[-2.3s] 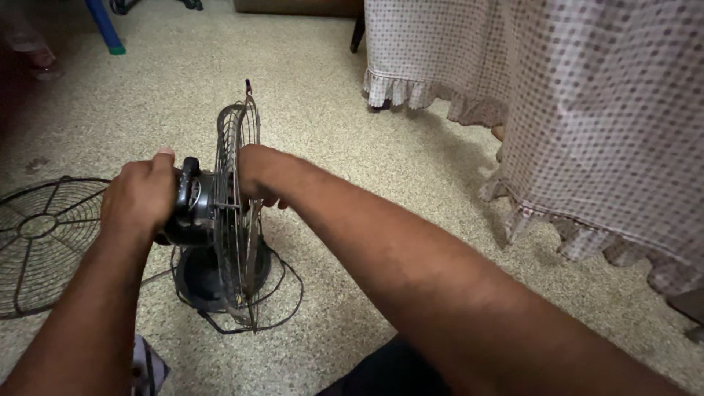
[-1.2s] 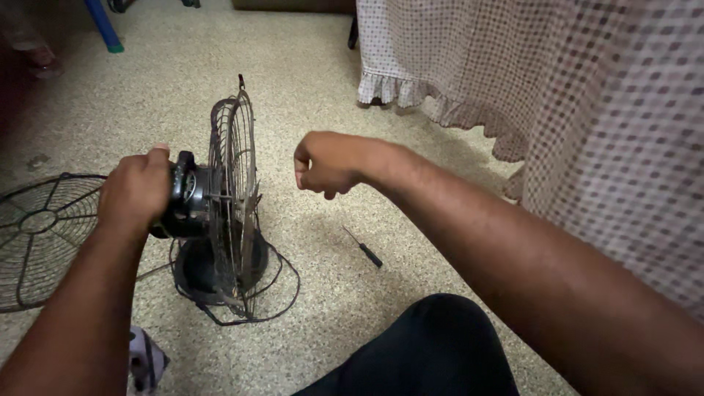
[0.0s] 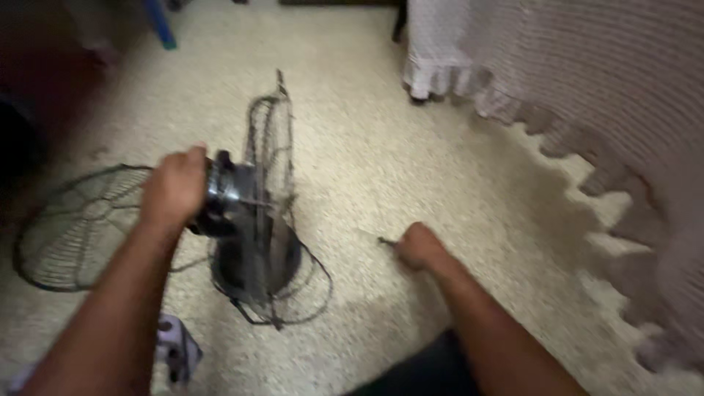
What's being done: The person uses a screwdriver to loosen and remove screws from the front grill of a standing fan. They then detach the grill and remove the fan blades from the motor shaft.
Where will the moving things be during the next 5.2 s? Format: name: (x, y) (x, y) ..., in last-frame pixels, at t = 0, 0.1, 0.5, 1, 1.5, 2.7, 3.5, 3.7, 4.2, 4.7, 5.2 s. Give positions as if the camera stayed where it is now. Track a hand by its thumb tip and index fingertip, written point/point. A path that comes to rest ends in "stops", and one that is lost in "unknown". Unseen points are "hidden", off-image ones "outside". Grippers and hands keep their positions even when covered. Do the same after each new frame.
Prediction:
black-handled screwdriver: (387, 242) (400, 214) (396, 180) (331, 181) (308, 188) (293, 182) (291, 179) (292, 177) stops
left hand: (199, 145)/(197, 167) (204, 153)/(200, 168) (198, 157)/(208, 190) (207, 159)/(216, 191) (203, 162)/(213, 197) (204, 159)/(219, 199) (205, 161)/(213, 191) (204, 160)/(212, 186) stops
right hand: (402, 251)/(409, 253) (412, 211)/(414, 221) (435, 155)/(432, 150) (346, 171)/(344, 168) (321, 183)/(315, 180) (289, 172)/(304, 182) (287, 172)/(306, 169) (284, 172)/(308, 167) (289, 170)/(312, 174) (286, 171)/(303, 171) (288, 168)/(306, 170)

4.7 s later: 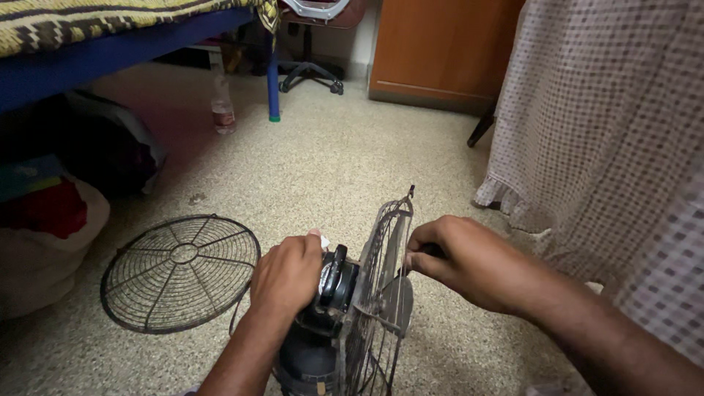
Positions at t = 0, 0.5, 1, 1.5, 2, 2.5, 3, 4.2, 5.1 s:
right hand: (403, 266)/(412, 266) (403, 262)/(414, 264) (401, 262)/(413, 266) (401, 260)/(411, 263) (404, 259)/(414, 263) (403, 255)/(413, 259) (408, 275)/(420, 282) (394, 275)/(415, 281) (399, 287)/(414, 278)

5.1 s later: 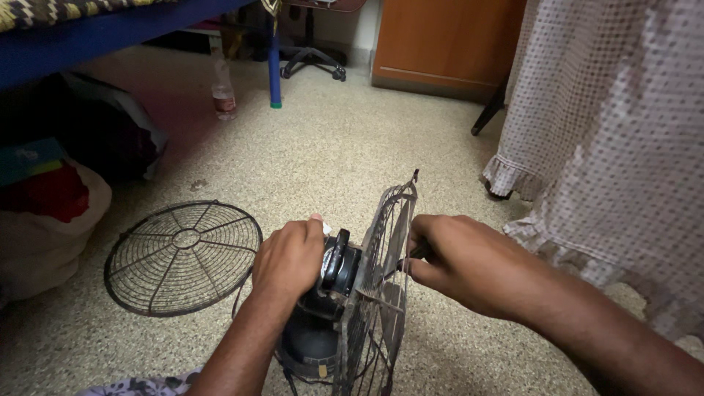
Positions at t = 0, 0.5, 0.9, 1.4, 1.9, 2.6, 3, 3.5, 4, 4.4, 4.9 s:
black-handled screwdriver: (401, 265) (403, 263) (405, 262) (401, 258) (403, 254) (403, 259) (403, 262) (402, 264) (399, 264) (409, 264) (424, 264)
right hand: (405, 271)/(420, 263) (406, 272)/(410, 258) (406, 271)/(414, 260) (388, 269)/(418, 265) (395, 252)/(412, 254) (402, 262)/(420, 253) (403, 264)/(418, 248) (403, 264)/(417, 254) (397, 270)/(423, 264) (401, 271)/(429, 285) (426, 270)/(421, 268)

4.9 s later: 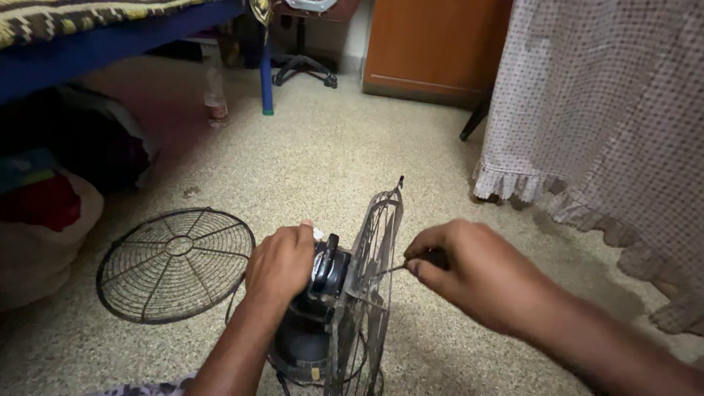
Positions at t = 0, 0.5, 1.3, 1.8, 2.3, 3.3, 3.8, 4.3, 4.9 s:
black-handled screwdriver: (409, 264) (395, 273) (392, 272) (391, 270) (392, 265) (388, 275) stops
right hand: (411, 270)/(407, 268) (390, 274)/(395, 273) (388, 271)/(402, 279) (392, 271)/(408, 280) (391, 268)/(405, 264) (393, 273)/(409, 273) (388, 271)/(404, 280) (396, 265)/(402, 274) (390, 271)/(397, 275)

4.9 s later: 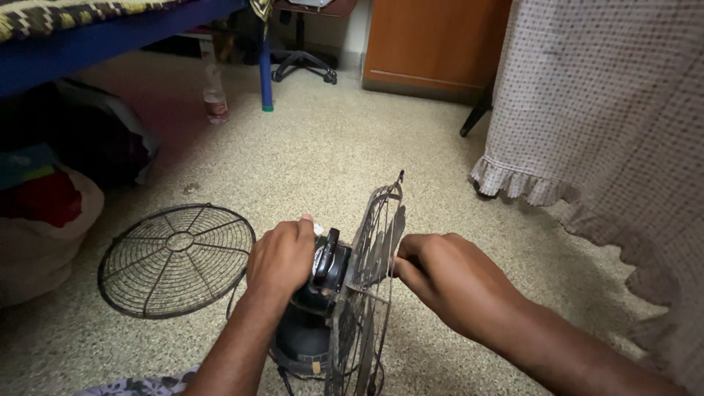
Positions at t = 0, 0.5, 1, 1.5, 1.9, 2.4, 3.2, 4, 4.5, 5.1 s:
black-handled screwdriver: (394, 270) (389, 274) (389, 283) (401, 294) (398, 291) (394, 291) (391, 302) (405, 281) (400, 279) (399, 277)
right hand: (392, 269)/(399, 273) (393, 276)/(403, 288) (391, 281)/(394, 284) (403, 297)/(407, 294) (399, 294)/(406, 293) (397, 296)/(403, 297) (403, 315)/(411, 318) (406, 292)/(408, 285) (405, 287)/(408, 283) (403, 287)/(406, 280)

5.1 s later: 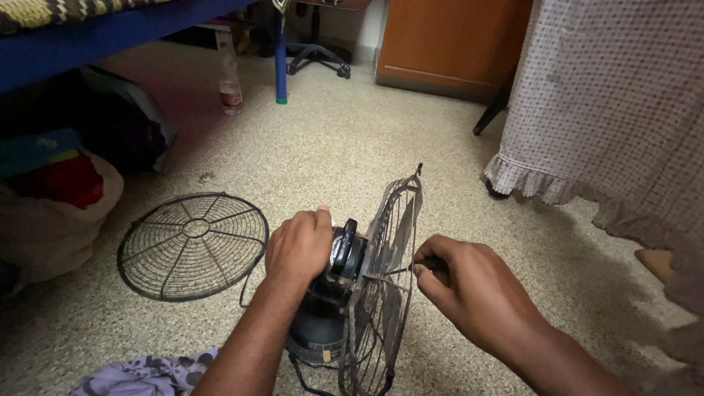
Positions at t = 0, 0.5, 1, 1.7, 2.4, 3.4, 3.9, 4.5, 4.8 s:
black-handled screwdriver: (415, 266) (413, 263) (411, 262) (411, 261) (408, 254) (406, 248) stops
right hand: (419, 275)/(421, 269) (413, 271)/(417, 266) (416, 269)/(419, 263) (416, 266)/(426, 264) (406, 259)/(413, 253) (405, 255)/(407, 249) (406, 256)/(408, 248) (406, 253)/(412, 251) (405, 254)/(417, 251)

